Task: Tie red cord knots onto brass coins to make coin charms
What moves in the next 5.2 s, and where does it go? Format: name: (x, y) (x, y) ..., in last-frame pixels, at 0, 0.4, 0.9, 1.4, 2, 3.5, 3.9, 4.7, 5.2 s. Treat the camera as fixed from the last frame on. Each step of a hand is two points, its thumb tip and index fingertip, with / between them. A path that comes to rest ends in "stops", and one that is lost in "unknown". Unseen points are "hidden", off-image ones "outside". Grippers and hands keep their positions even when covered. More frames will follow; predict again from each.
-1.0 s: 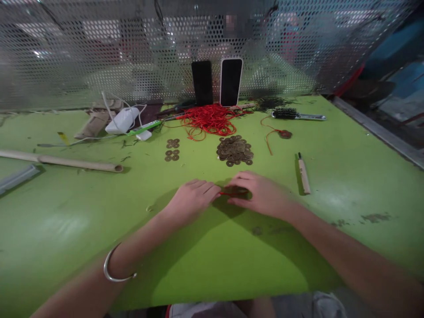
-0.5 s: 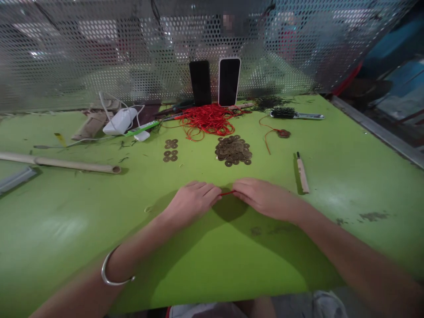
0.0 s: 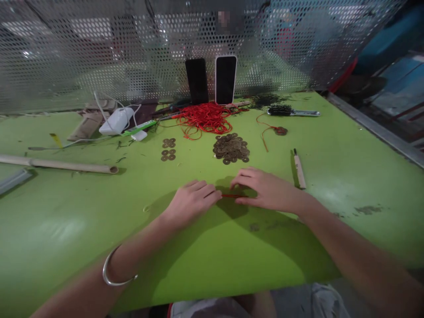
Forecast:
coin charm with red cord: (227, 196) (231, 195) (238, 198) (240, 195) (247, 194) (240, 193) stops
wooden-handled craft knife: (299, 170) (299, 170) (299, 170) (299, 170) (301, 173) (261, 187) (258, 189) (260, 187) (263, 188)
left hand: (216, 194)/(219, 195) (215, 199)/(226, 198) (223, 208)/(233, 201) (216, 203)/(235, 197) (216, 201)/(239, 195) (229, 197)/(233, 195) (228, 196)/(233, 193) (226, 196)/(232, 196) (227, 193)/(230, 197)
right hand: (236, 202)/(233, 191) (239, 195)/(239, 196) (249, 194)/(250, 197) (293, 166)/(283, 160) (305, 173)/(298, 172) (260, 191)/(250, 189) (257, 193)/(247, 193) (258, 188)/(249, 186) (258, 189)/(248, 190)

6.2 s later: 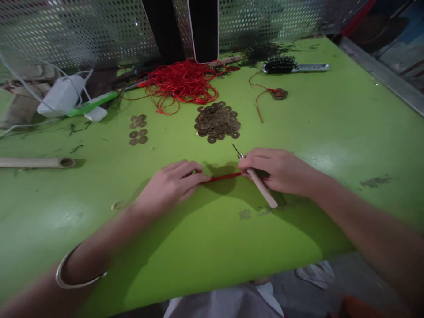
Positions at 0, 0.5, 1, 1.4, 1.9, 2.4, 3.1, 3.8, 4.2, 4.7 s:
coin charm with red cord: (220, 178) (206, 179) (209, 183) (217, 185) (231, 183) (237, 184) (237, 180) (192, 186) (188, 184) (187, 184)
wooden-handled craft knife: (257, 179) (227, 191) (230, 188) (242, 186) (269, 179) (265, 182) (263, 182) (299, 165) (322, 132) (301, 142)
left hand: (199, 179)/(209, 179) (205, 182)/(205, 177) (202, 192)/(206, 180) (202, 194)/(210, 189) (210, 195)/(224, 187) (216, 187)/(227, 186) (217, 188)/(227, 185) (239, 178)/(241, 179) (234, 172)/(242, 168) (236, 172)/(239, 171)
right hand: (247, 174)/(238, 172) (221, 185)/(211, 189) (223, 183)/(216, 184) (230, 184)/(229, 183) (248, 181)/(245, 176) (260, 180)/(250, 178) (264, 179)/(252, 174) (265, 163)/(261, 163) (272, 139)/(266, 151) (256, 160)/(261, 152)

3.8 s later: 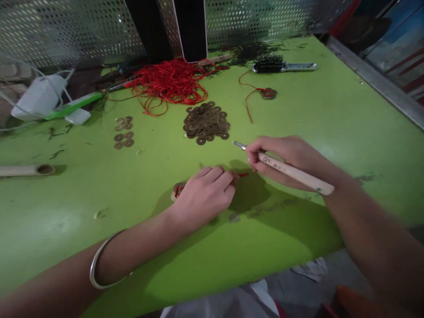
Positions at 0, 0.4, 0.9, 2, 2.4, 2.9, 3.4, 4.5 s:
wooden-handled craft knife: (285, 168) (305, 135) (286, 145) (284, 147) (281, 148) (276, 149) (271, 137) (269, 136)
left hand: (228, 182)/(230, 182) (223, 175)/(231, 170) (225, 175)/(228, 174) (224, 175)/(230, 173) (224, 175)/(229, 173) (224, 176)/(228, 176) (221, 175)/(229, 175) (220, 174)/(232, 171)
right hand: (253, 165)/(249, 166) (257, 142)/(253, 154) (243, 163)/(249, 155) (245, 161)/(255, 164) (242, 163)/(254, 167) (239, 162)/(251, 165) (237, 158)/(247, 159) (238, 160)/(247, 160)

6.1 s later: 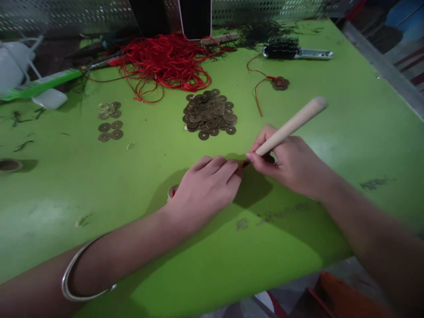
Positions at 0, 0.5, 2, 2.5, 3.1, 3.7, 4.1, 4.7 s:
wooden-handled craft knife: (286, 131) (288, 128) (280, 127) (275, 127) (273, 129) (279, 127) (278, 132) (283, 132)

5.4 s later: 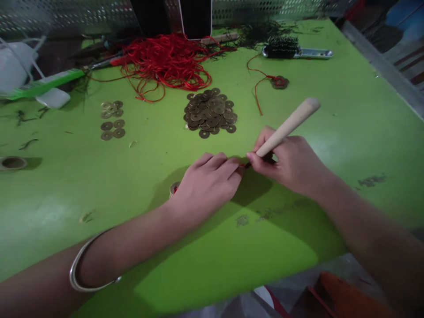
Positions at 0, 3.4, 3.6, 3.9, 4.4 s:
wooden-handled craft knife: (283, 132) (255, 165) stops
left hand: (227, 173)/(236, 171) (189, 141)/(198, 138) (196, 146)/(198, 142) (198, 148)/(198, 147) (197, 150)/(198, 144)

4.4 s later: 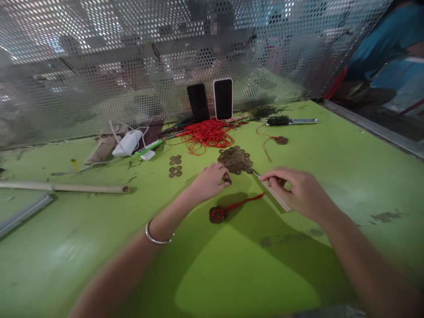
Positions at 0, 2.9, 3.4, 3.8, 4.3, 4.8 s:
coin charm with red cord: (222, 212) (222, 212) (222, 212) (222, 212) (252, 195) (251, 187)
wooden-handled craft knife: (273, 192) (273, 192) (273, 192) (273, 192) (280, 194) (292, 173)

